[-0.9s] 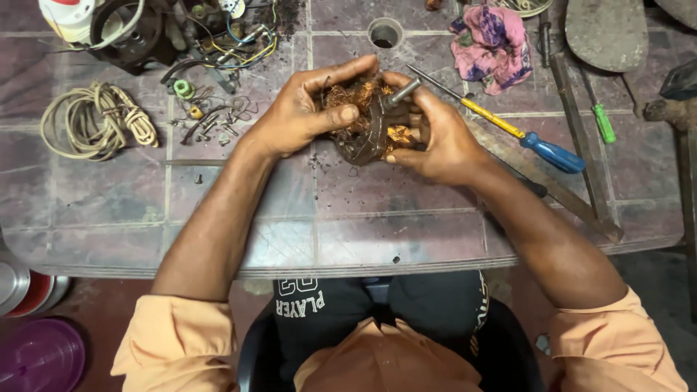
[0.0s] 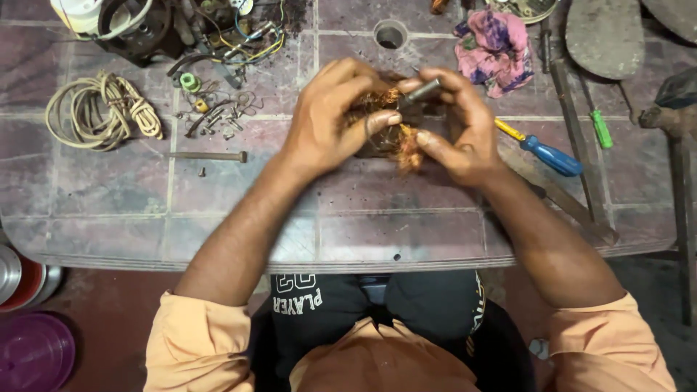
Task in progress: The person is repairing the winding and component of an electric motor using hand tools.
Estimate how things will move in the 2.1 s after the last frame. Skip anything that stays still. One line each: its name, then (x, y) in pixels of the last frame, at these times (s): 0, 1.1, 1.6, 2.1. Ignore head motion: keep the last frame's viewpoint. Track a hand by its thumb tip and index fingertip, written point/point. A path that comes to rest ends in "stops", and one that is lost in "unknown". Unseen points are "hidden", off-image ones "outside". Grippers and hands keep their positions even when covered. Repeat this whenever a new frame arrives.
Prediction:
left hand: (397, 119)/(378, 87) (351, 86)/(355, 70) (356, 88)/(361, 64) (363, 99)/(356, 54)
right hand: (413, 138)/(423, 68) (406, 126)/(414, 79) (413, 123)/(430, 66) (392, 119)/(374, 96)

